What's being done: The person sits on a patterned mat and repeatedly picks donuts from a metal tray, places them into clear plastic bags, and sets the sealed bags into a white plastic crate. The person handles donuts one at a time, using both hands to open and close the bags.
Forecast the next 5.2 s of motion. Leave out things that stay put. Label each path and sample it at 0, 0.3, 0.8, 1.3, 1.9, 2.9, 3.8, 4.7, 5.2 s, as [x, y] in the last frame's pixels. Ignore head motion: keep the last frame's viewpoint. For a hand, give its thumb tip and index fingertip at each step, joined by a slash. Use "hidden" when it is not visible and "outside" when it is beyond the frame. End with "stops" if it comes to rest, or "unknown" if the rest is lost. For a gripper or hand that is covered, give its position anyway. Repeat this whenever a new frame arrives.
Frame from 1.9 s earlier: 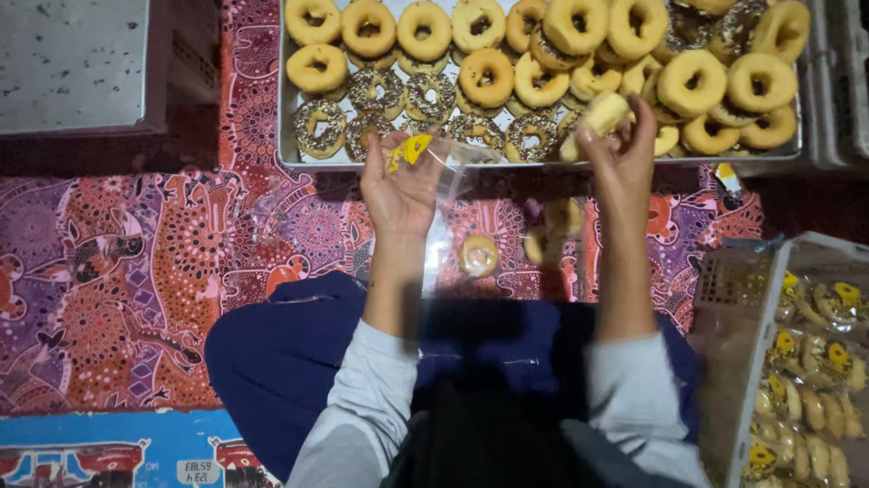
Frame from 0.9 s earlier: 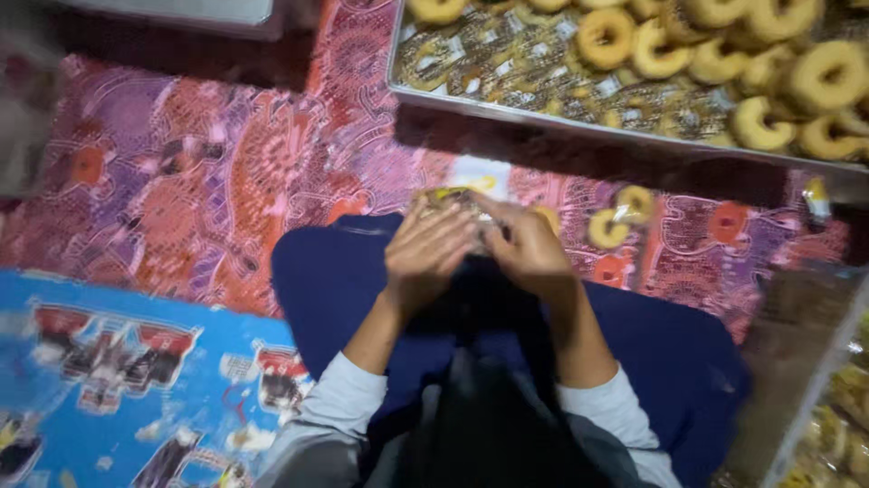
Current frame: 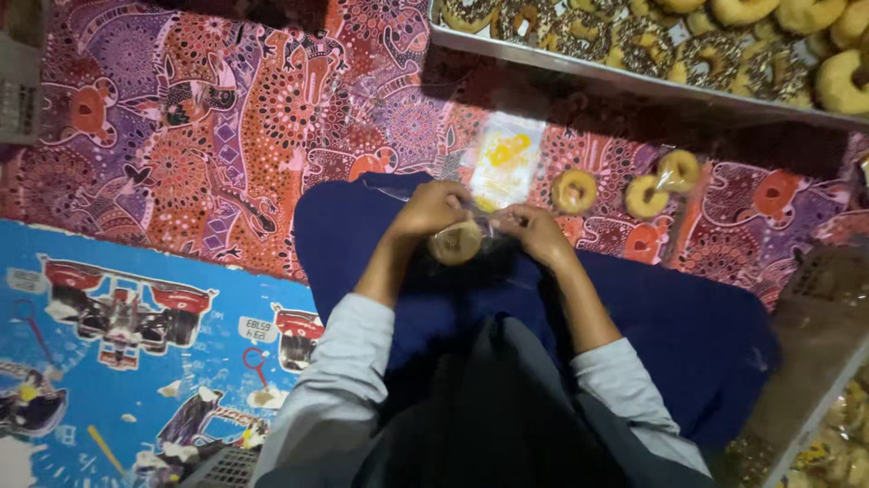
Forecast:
pale donut with chocolate sprinkles: [456, 241] [450, 224] [361, 288] [375, 254] [355, 281] [584, 197] [590, 199] stops
clear bag with yellow logo: [459, 233] [453, 213] [359, 271] [375, 251] [353, 269] [581, 196] [589, 199] stops
clear bag with yellow logo: hidden hidden hidden hidden hidden [504, 158] [551, 160] [598, 57] [491, 32]
left hand: [468, 213]/[468, 201] [438, 203]/[442, 202] [319, 241]/[339, 236] [364, 245]/[368, 237] [303, 254]/[323, 246] [539, 155]/[546, 140] [567, 143]/[574, 133] [577, 123]/[575, 84] [423, 6]/[463, 3]
right hand: [492, 221]/[492, 220] [469, 197]/[463, 186] [383, 250]/[376, 229] [376, 216]/[364, 190] [371, 244]/[371, 244] [589, 191]/[620, 176] [611, 138]/[641, 90] [577, 132]/[592, 78] outside

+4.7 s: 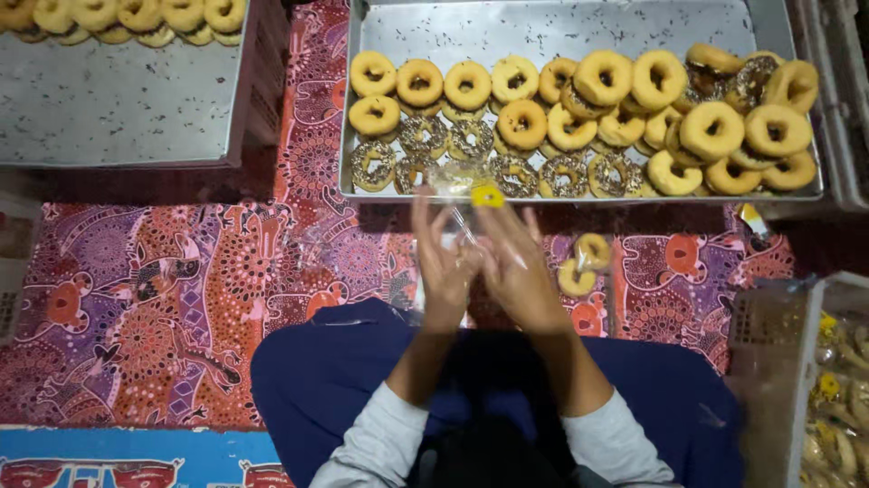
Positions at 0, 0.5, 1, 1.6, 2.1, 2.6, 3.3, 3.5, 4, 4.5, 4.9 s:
golden donut with chocolate sprinkles: [521, 123] [521, 119] [428, 222] [354, 367] [343, 375] [333, 383] [329, 389] [325, 395] [342, 415] [357, 357] [594, 281]
clear bag with yellow logo: [470, 201] [404, 188] [416, 210] [353, 359] [345, 364] [336, 369] [323, 377] [326, 392] [340, 412] [356, 357] [593, 281]
left hand: [469, 246]/[456, 222] [352, 181]/[380, 174] [364, 203]/[395, 166] [319, 356]/[332, 346] [316, 372]/[320, 357] [297, 371]/[311, 352] [288, 391]/[266, 367] [259, 407]/[297, 365] [289, 409]/[313, 396] [342, 381]/[341, 383] [466, 258]/[461, 242]
right hand: [475, 251]/[472, 213] [501, 132]/[540, 100] [425, 243]/[445, 195] [364, 352]/[371, 337] [333, 400]/[313, 380] [354, 365]/[340, 343] [352, 382]/[338, 355] [346, 413]/[348, 360] [349, 381]/[338, 379] [390, 355]/[392, 351] [610, 271]/[621, 255]

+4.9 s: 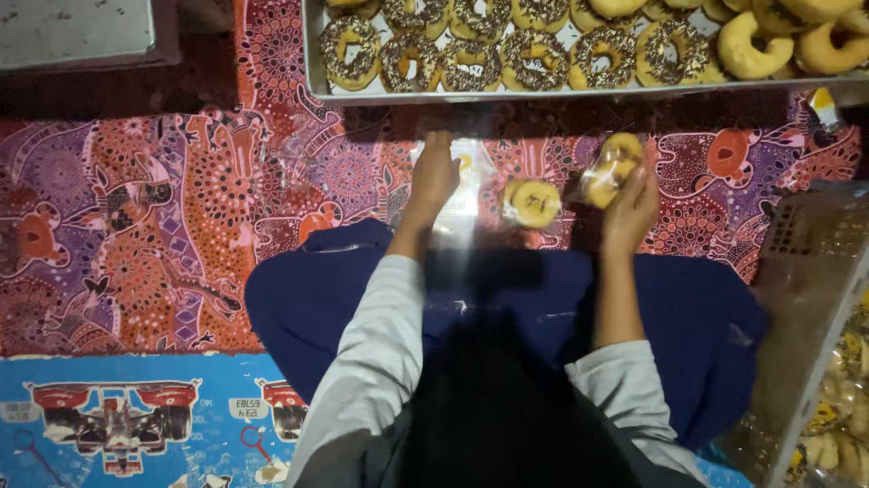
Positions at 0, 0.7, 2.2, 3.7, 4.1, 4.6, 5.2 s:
golden donut with chocolate sprinkles: [604, 184] [576, 233] stops
clear bag with yellow logo: [603, 184] [576, 233] stops
donut with chocolate sprinkles: hidden hidden hidden [341, 188] [321, 327] stops
clear bag with yellow logo: [459, 183] [462, 181] [353, 163] [336, 179] [324, 313] stops
left hand: [456, 159]/[449, 139] [446, 154]/[442, 145] [309, 135]/[293, 117] [430, 266]/[397, 239] [280, 316]/[296, 304] [309, 307]/[314, 298] [268, 318]/[290, 297]
right hand: [625, 172]/[641, 151] [491, 140]/[507, 135] [386, 165]/[377, 164] [373, 225]/[363, 155] [325, 310]/[321, 303] [310, 310]/[283, 293] [338, 306]/[324, 293]

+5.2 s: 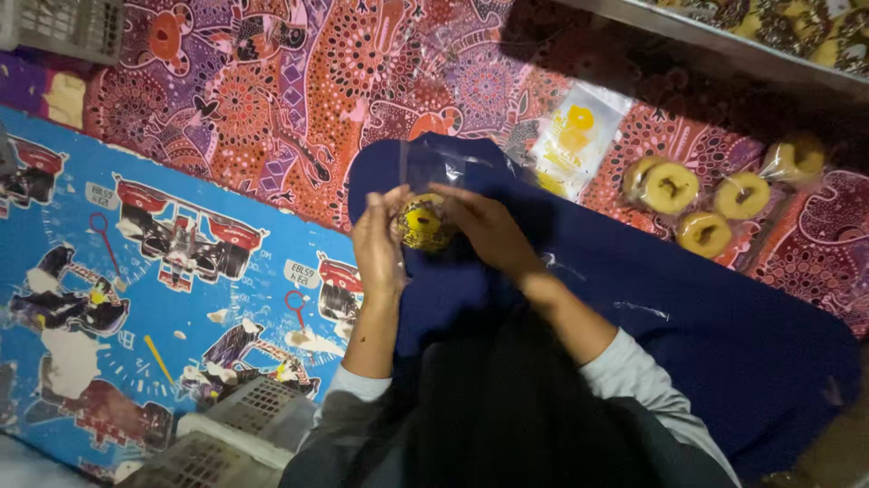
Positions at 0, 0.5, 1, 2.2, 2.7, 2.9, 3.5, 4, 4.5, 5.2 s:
golden donut with chocolate sprinkles: [705, 235] [705, 235] [705, 235] [705, 235] [741, 233] [761, 232] [814, 342] outside hidden hidden
clear bag with yellow logo: [705, 235] [705, 235] [705, 235] [705, 235] [742, 231] [763, 230] [814, 342] outside hidden hidden
donut with chocolate sprinkles: [425, 224] [422, 216] [649, 168] hidden hidden hidden hidden hidden hidden hidden
clear bag with yellow logo: [425, 214] [422, 213] [648, 168] hidden hidden hidden hidden hidden hidden hidden
bagged donut: [642, 180] [642, 180] hidden [703, 167] [727, 168] [774, 199] outside outside hidden hidden
bagged donut: [741, 197] [741, 197] [741, 197] [741, 197] [741, 197] [741, 197] [741, 197] [741, 197] [752, 170] [851, 244]
bagged donut: [796, 160] [796, 160] [796, 160] [796, 160] [796, 160] [796, 160] [796, 160] [796, 160] [809, 190] [829, 233]
left hand: [376, 194]/[399, 182] [390, 219]/[393, 229] [609, 172]/[606, 163] [608, 174]/[648, 134] [635, 136]/[659, 142] [682, 166]/[702, 183] [796, 287]/[810, 303] [707, 142]/[691, 149] [701, 191]/[753, 155] [784, 203]/[778, 224]
right hand: [446, 206]/[431, 190] [447, 195]/[459, 207] [663, 163]/[661, 157] outside [711, 233]/[717, 219] [780, 260]/[775, 237] [802, 348]/outside outside [748, 158]/[755, 134] [843, 267]/outside

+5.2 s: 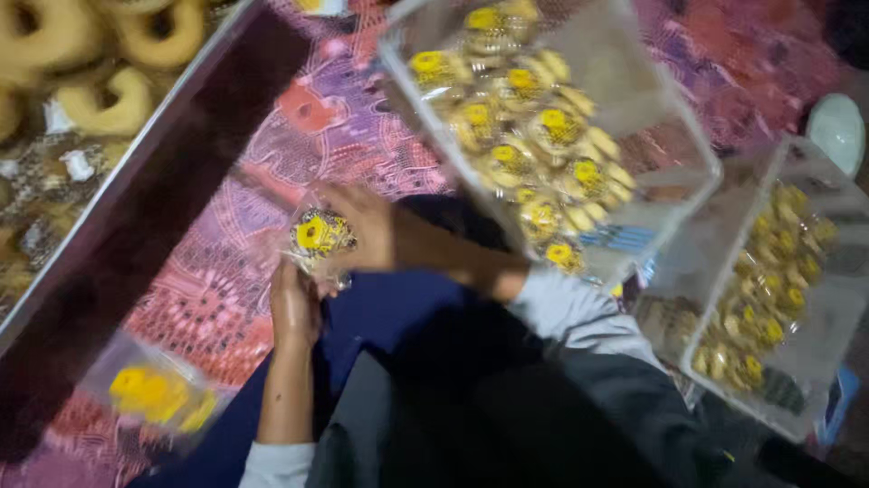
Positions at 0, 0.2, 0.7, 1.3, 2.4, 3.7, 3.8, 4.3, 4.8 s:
bagged donut: [318, 247] [423, 235] [633, 188] hidden [590, 207] [590, 207] hidden hidden hidden
bagged donut: [320, 233] [423, 222] [638, 183] hidden [603, 198] [603, 198] hidden hidden hidden
left hand: [292, 249]/[321, 240] [399, 233]/[421, 233] [316, 260]/[326, 265] [277, 294]/[285, 313] [249, 340]/[224, 320] [383, 473]/[385, 433] [311, 446]/[315, 424] [133, 387]/[111, 381] [135, 388]/[133, 381]
right hand: [333, 265]/[324, 181] [430, 261]/[427, 204] [614, 209]/[642, 183] [576, 199]/[585, 171] [498, 271]/[493, 260] [509, 323]/[483, 296] [505, 270]/[489, 239] [434, 237]/[427, 196] [130, 375]/[126, 348]

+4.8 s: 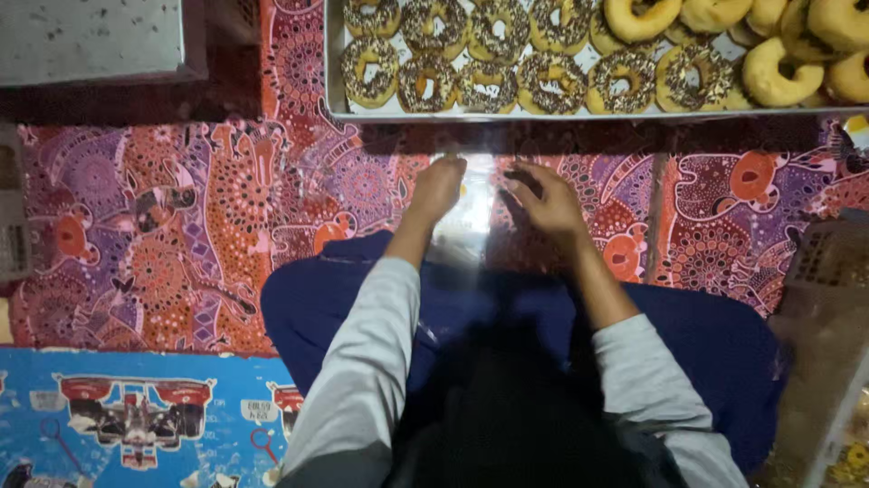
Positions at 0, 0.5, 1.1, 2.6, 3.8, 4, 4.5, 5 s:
clear bag with yellow logo: [464, 203] [462, 200] [465, 202] [463, 217] [465, 216] [479, 223] [530, 120] [493, 63]
donut with chocolate sprinkles: hidden hidden hidden hidden hidden hidden outside [715, 19]
left hand: [454, 176]/[459, 171] [461, 184]/[461, 177] [430, 180]/[439, 178] [440, 184]/[443, 183] [464, 204]/[434, 169] [453, 184]/[441, 162] [502, 85]/[490, 58] [414, 41]/[459, 24]
right hand: [512, 181]/[518, 161] [492, 183]/[495, 157] [505, 177]/[498, 173] [486, 189]/[482, 188] [479, 205]/[475, 200] [504, 218]/[498, 200] [561, 140]/[559, 124] [680, 55]/outside

